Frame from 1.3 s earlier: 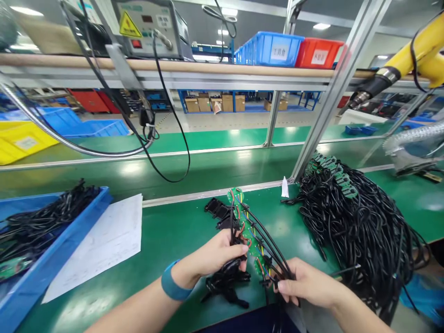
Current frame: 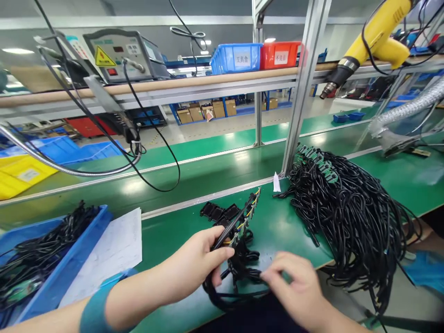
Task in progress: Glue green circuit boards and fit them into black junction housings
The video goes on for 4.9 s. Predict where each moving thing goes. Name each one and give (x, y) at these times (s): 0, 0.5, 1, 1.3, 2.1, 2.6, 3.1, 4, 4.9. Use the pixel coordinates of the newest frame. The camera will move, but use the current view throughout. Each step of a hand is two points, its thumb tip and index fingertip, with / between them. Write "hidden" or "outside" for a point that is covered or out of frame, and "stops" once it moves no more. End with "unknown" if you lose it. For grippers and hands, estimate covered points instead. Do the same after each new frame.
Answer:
green circuit board with black cables: (255, 196) (309, 257) (278, 245) (185, 221) (216, 246) (213, 243) (207, 226) (203, 204) (218, 198)
green circuit board with black cables: hidden hidden hidden hidden (237, 289) (240, 282) (237, 282) (234, 275) (234, 275)
green circuit board with black cables: (233, 240) (226, 290) (196, 265) (248, 291) (244, 311) (249, 302) (245, 300) hidden hidden
left hand: (237, 252)/(232, 252) (195, 292)/(194, 321) (158, 268)/(167, 282) (146, 224)/(183, 196) (159, 278)/(166, 280) (198, 244)/(188, 262) (196, 263)/(183, 278) (211, 207)/(206, 203) (218, 198)/(211, 200)

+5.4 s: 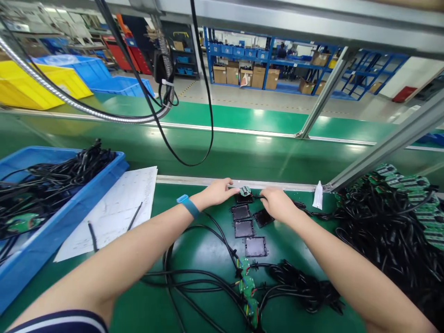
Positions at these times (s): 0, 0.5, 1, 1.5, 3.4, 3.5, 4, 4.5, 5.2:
green circuit board with black cables: (245, 191) (243, 204) stops
green circuit board with black cables: (243, 266) (243, 266) (245, 274) (243, 277) (271, 293) (272, 286) (266, 295) (263, 272) (241, 230)
green circuit board with black cables: (248, 286) (248, 286) (249, 294) (251, 310) (264, 323) (265, 316) (264, 323) (262, 297) (257, 270)
green circuit board with black cables: (252, 312) (252, 312) (253, 324) outside outside outside outside (254, 323) (250, 284)
green circuit board with black cables: hidden outside outside outside outside outside outside outside (244, 309)
left hand: (239, 190)/(233, 190) (189, 232)/(186, 230) (242, 298)/(236, 282) (235, 322)/(234, 319) outside/(261, 309) outside/(263, 306) outside/(266, 326) (263, 300)/(253, 289) (237, 234)/(229, 243)
right hand: (264, 201)/(262, 200) (280, 316)/(280, 295) (249, 278)/(254, 278) (238, 305)/(244, 283) unknown

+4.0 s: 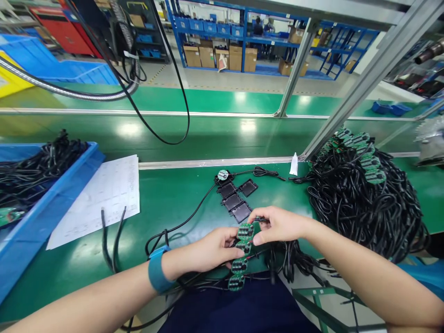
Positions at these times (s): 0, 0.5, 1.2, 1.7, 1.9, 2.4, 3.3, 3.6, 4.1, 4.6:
green circuit board with black cables: (246, 231) (244, 221) (224, 194) (228, 194) (226, 187) (221, 183) hidden hidden (219, 174) (219, 174)
green circuit board with black cables: (243, 246) (243, 235) (235, 213) stops
green circuit board with black cables: (239, 265) (240, 255) (234, 230) stops
green circuit board with black cables: (237, 282) (236, 274) (230, 246) (230, 246) (230, 246) (230, 246) (230, 246) (230, 246) (230, 246) (230, 250)
black junction housing: (248, 188) (248, 188) (248, 188) (248, 188) (248, 188) (245, 187) (260, 189) (260, 189) (243, 203) (228, 215)
left hand: (249, 257)/(247, 251) (245, 239)/(238, 235) (220, 197)/(215, 207) (225, 200)/(221, 207) (221, 195)/(217, 196) (228, 202)/(220, 181) (237, 209)/(236, 187) (230, 198)/(236, 183) (175, 241)/(191, 227) (215, 253)/(230, 242)
right hand: (253, 244)/(254, 229) (248, 225)/(249, 217) (254, 195)/(259, 199) (262, 186)/(262, 190) (261, 174)/(261, 178) (249, 196)/(244, 192) (257, 222)/(260, 227) (253, 214)/(257, 215) (250, 206)/(248, 209) (234, 215)/(234, 218)

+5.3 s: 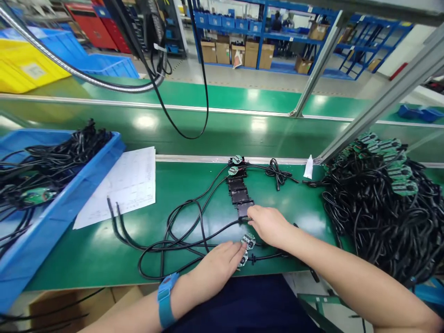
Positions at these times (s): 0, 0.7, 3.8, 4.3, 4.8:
blue tray of black cables: (45, 185) (45, 185) (25, 122) (43, 135) hidden
white paper sheet: (123, 185) (123, 185) (146, 160) (150, 138) (124, 121)
left hand: (231, 259)/(250, 247) (234, 256)/(240, 251) (2, 152)/(15, 159) outside unknown
right hand: (250, 223)/(250, 221) (245, 239)/(254, 244) (159, 165)/(161, 165) (155, 151)/(169, 158) (97, 125)/(98, 125)

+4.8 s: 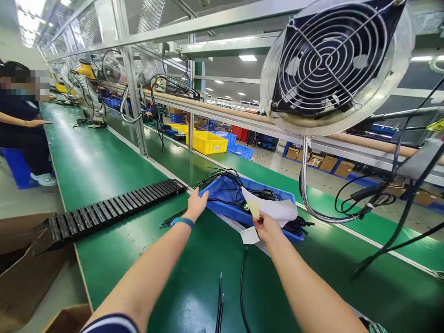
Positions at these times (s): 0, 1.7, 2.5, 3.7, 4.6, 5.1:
blue tray of black cables: hidden (242, 190) outside stops
white paper sheet: (269, 209) (249, 194) stops
right hand: (257, 208)/(258, 209) outside unknown

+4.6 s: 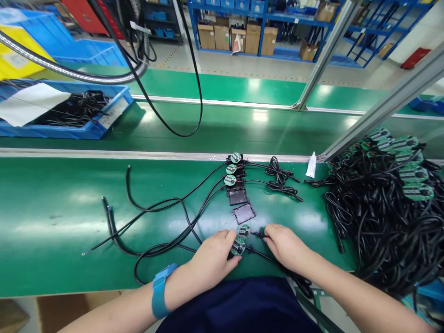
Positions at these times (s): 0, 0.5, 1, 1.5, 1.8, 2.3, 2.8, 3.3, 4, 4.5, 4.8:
green circuit board with black cables: (243, 231) (242, 222) (240, 228) (240, 228) (240, 228) (242, 228) (244, 221) (238, 221) (241, 218) stops
green circuit board with black cables: (239, 246) (240, 241) (233, 250) (228, 203) (237, 194) stops
black junction housing: (244, 214) (244, 214) (244, 214) (244, 214) (244, 214) (244, 214) (244, 214) (244, 214) (242, 227) (241, 229) (239, 229)
white glue tube: (312, 166) (312, 166) (312, 166) (312, 166) (312, 166) (312, 166) (312, 166) (312, 166) (310, 157) (306, 190) (297, 213)
left hand: (238, 258)/(237, 245) (217, 251)/(208, 256) (214, 261)/(207, 262) (211, 220)/(207, 228) (216, 203)/(215, 206) (251, 244)/(232, 228) (234, 235)/(237, 227) (237, 228)/(234, 222) (237, 221)/(236, 216) (237, 230)/(240, 218) (235, 228)/(238, 217)
right hand: (267, 238)/(268, 242) (263, 214)/(264, 216) (279, 281)/(274, 278) (279, 202)/(277, 201) (279, 204)/(279, 204) (265, 232)/(261, 231) unknown

